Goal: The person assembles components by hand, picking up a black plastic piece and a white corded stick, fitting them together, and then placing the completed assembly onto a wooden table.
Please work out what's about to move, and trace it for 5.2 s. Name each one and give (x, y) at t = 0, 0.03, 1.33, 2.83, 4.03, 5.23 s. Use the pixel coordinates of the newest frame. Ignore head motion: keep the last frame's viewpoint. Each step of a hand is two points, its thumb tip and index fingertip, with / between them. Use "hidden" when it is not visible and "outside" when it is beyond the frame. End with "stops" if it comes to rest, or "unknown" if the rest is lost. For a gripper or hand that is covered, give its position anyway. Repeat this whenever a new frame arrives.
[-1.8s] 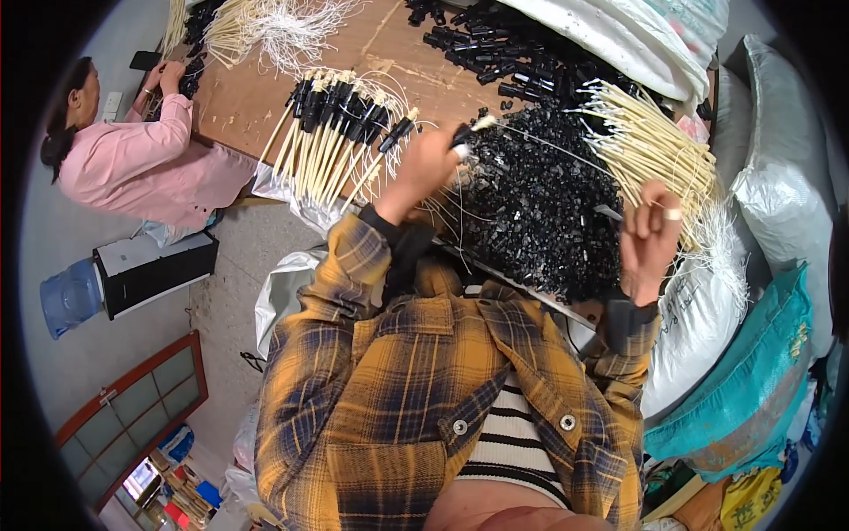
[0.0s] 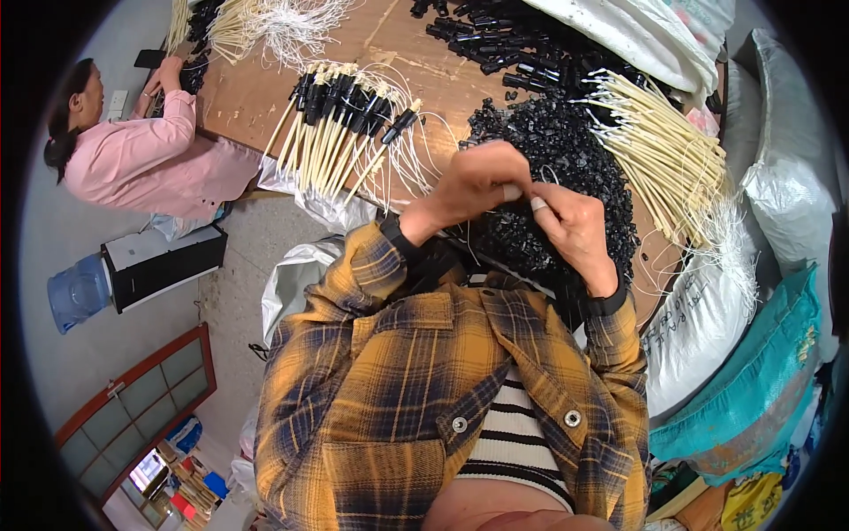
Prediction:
cream corded stick: (494, 202) (494, 203) hidden (436, 160) hidden hidden
black plastic sleeve: (520, 199) (521, 200) (527, 177) (528, 183) hidden hidden
cream corded stick: hidden hidden hidden hidden (607, 167) (554, 142)
black plastic sleeve: hidden hidden hidden hidden (497, 107) (523, 161)
left hand: (512, 181)/(520, 174) (498, 167)/(507, 157) (538, 182)/(546, 170) (507, 182)/(515, 176) (494, 113)/(495, 101) (523, 174)/(533, 165)
right hand: (531, 199)/(529, 187) (538, 198)/(535, 186) (541, 183)/(536, 183) (539, 190)/(546, 187) (629, 210)/(630, 200) (531, 205)/(539, 188)

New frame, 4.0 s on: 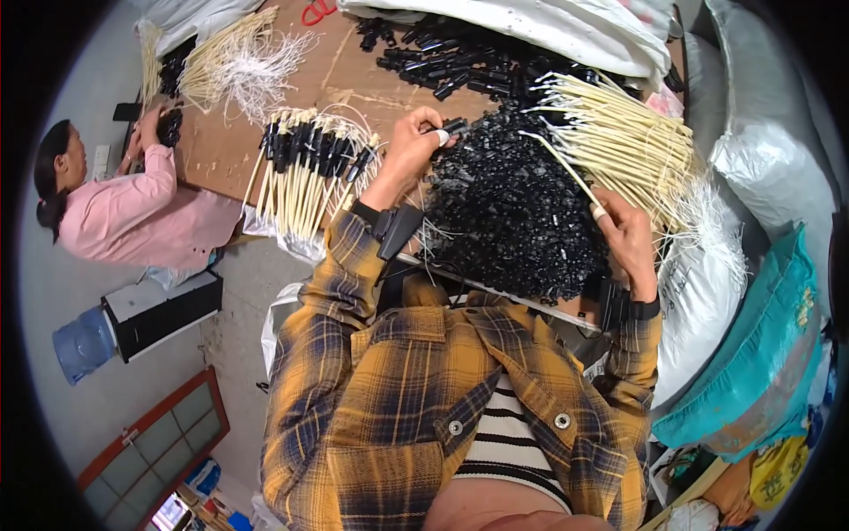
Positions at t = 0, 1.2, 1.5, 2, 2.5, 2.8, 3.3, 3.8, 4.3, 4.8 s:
cream corded stick: (568, 169) (508, 154) (500, 171) (491, 190) (476, 201) (466, 212) (452, 227) (457, 217) (496, 210) (540, 203)
black plastic sleeve: (451, 127) (481, 177) (473, 179) (486, 192) (489, 199) (490, 208) (491, 220) (495, 213) (498, 209) (502, 204)
left hand: (449, 134)/(448, 122) (483, 191)/(493, 180) (465, 193)/(478, 173) (470, 206)/(494, 183) (479, 199)/(488, 182) (474, 204)/(481, 196) (419, 173)/(425, 158) (443, 183)/(448, 173) (485, 197)/(494, 188) (479, 183)/(487, 180)
right hand: (597, 207)/(596, 197) (494, 219)/(500, 202) (510, 203)/(507, 194) (502, 209)/(500, 196) (501, 207)/(501, 199) (497, 212)/(492, 204) (509, 212)/(506, 210) (511, 202)/(509, 204) (503, 197)/(502, 196) (495, 198)/(497, 190)

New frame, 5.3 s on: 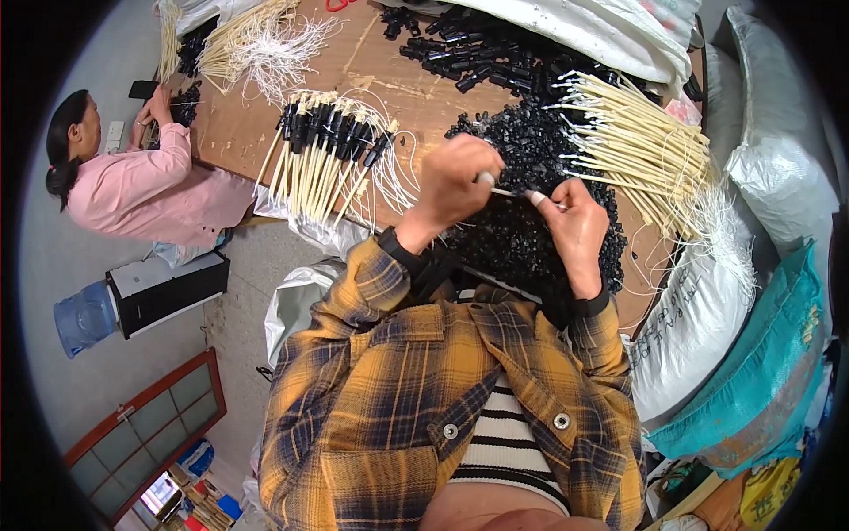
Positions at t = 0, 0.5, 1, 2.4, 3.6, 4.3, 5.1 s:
cream corded stick: (504, 192) (545, 199) (586, 207) (559, 203) hidden hidden hidden
bundle of cream corded sticks: (639, 146) (639, 146) (639, 146) (639, 146) (639, 146) (629, 139) (636, 180)
left hand: (486, 168)/(490, 174) (527, 209)/(544, 189) (522, 200)/(538, 179) (503, 203)/(510, 184) (428, 131)/(426, 101) (603, 180)/(658, 147) (586, 184)/(637, 187)
right hand: (534, 195)/(556, 204) (561, 202)/(562, 194) (551, 202)/(552, 192) (544, 214)/(531, 194) (526, 218)/(530, 193) (660, 117)/(659, 125) (656, 234)/(687, 218)

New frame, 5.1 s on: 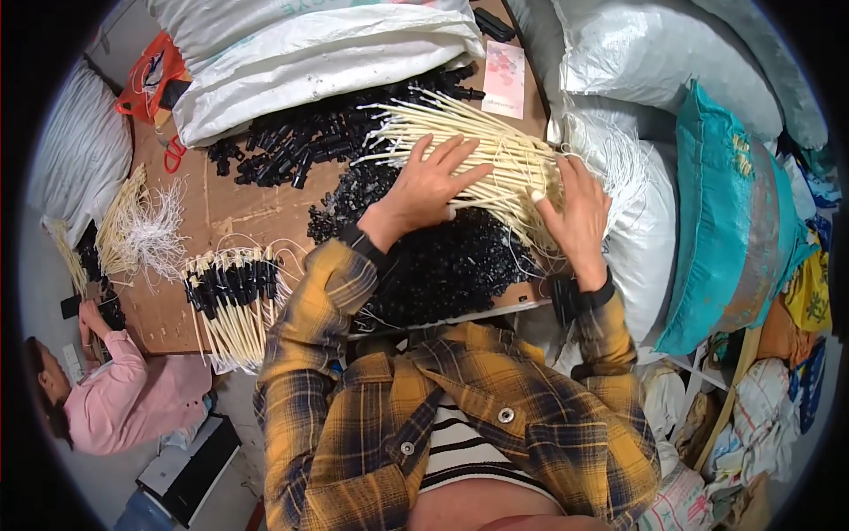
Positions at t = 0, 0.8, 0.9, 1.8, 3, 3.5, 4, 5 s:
bundle of cream corded sticks: (484, 162) (470, 157) (467, 152) (461, 160) stops
bundle of sticks with black sleeves: (233, 303) (233, 303) (233, 303) (233, 303) (221, 303) (214, 308) stops
black plastic sleeve: hidden hidden hidden hidden hidden hidden (303, 208) (301, 261)
left hand: (447, 193)/(491, 165) (413, 190)/(430, 175) (405, 190)/(421, 172) (318, 274)/(317, 249) (207, 322)/(185, 304) (289, 302)/(289, 271) (308, 211)/(301, 194) (281, 261)/(282, 245)
right hand: (535, 192)/(557, 156) (526, 163)/(531, 148) (519, 138)/(519, 124) (464, 182)/(462, 164) (273, 277)/(272, 238) (332, 332)/(311, 315) (478, 149)/(480, 145) (432, 226)/(428, 220)

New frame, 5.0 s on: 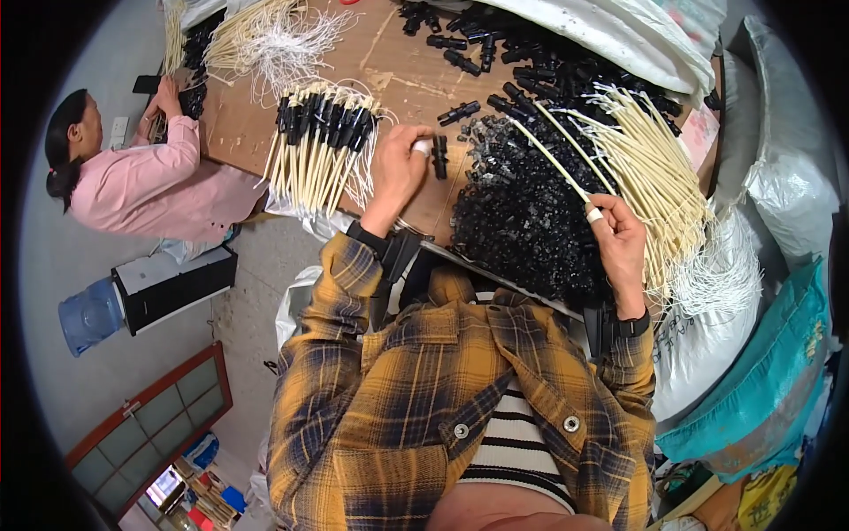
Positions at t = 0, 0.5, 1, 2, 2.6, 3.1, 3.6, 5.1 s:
cream corded stick: (550, 159) (531, 174) (544, 219) (529, 179) (532, 192) (511, 201) (492, 209) (531, 206)
black plastic sleeve: (439, 157) (432, 151) (506, 201) (504, 182) (514, 193) (523, 202) (531, 210) (512, 200)
left hand: (420, 144)/(430, 130) (433, 158)/(440, 134) (500, 193)/(515, 186) (493, 192)/(514, 170) (508, 212)/(532, 183) (504, 204)/(507, 200) (459, 136)/(466, 125) (505, 204)/(521, 184)
right hand: (588, 209)/(586, 201) (572, 219)/(570, 210) (558, 221)/(559, 207) (543, 200)/(541, 191) (526, 211)/(526, 200) (524, 212)/(519, 205) (545, 204)/(543, 206) (535, 215)/(532, 198)

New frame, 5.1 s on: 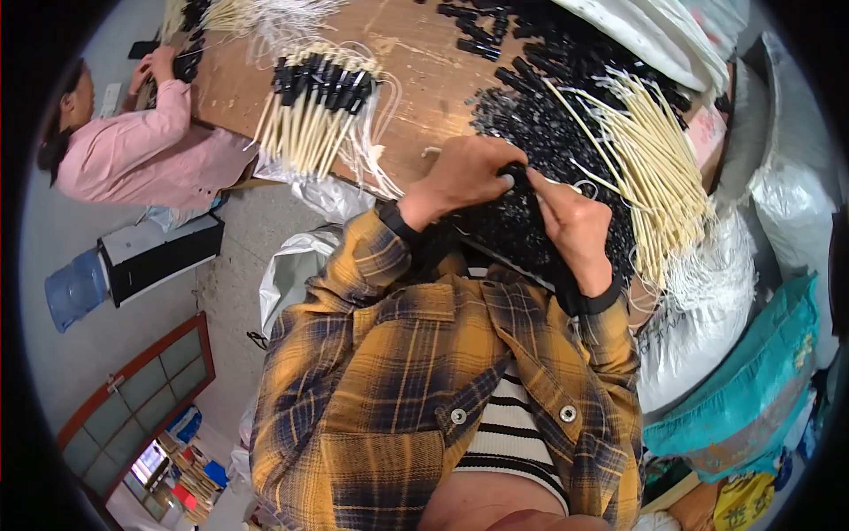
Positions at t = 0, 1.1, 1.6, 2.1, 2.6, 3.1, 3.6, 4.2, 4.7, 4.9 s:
cream corded stick: (582, 126) (581, 123) (570, 123) (513, 182) (480, 222) (527, 163) (533, 158) (486, 116) (541, 142) (541, 153)
black plastic sleeve: hidden (527, 78) (424, 95) (380, 126) (380, 124) (431, 159) (472, 123) (466, 131) (514, 157) (512, 163)
left hand: (510, 179)/(528, 160) (507, 79)/(522, 62) (422, 100)/(423, 87) (382, 138)/(373, 130) (375, 135)/(374, 123) (409, 161)/(436, 146) (472, 132)/(484, 114) (471, 143)/(474, 138) (524, 174)/(530, 163) (508, 177)/(522, 158)
right hand: (540, 193)/(539, 175) (612, 164)/(619, 162) (598, 173)/(600, 161) (552, 211)/(554, 202) (531, 232)/(533, 224) (571, 203)/(573, 197) (574, 204)/(574, 194) (562, 208)/(569, 202) (525, 194)/(537, 186) (539, 193)/(539, 181)

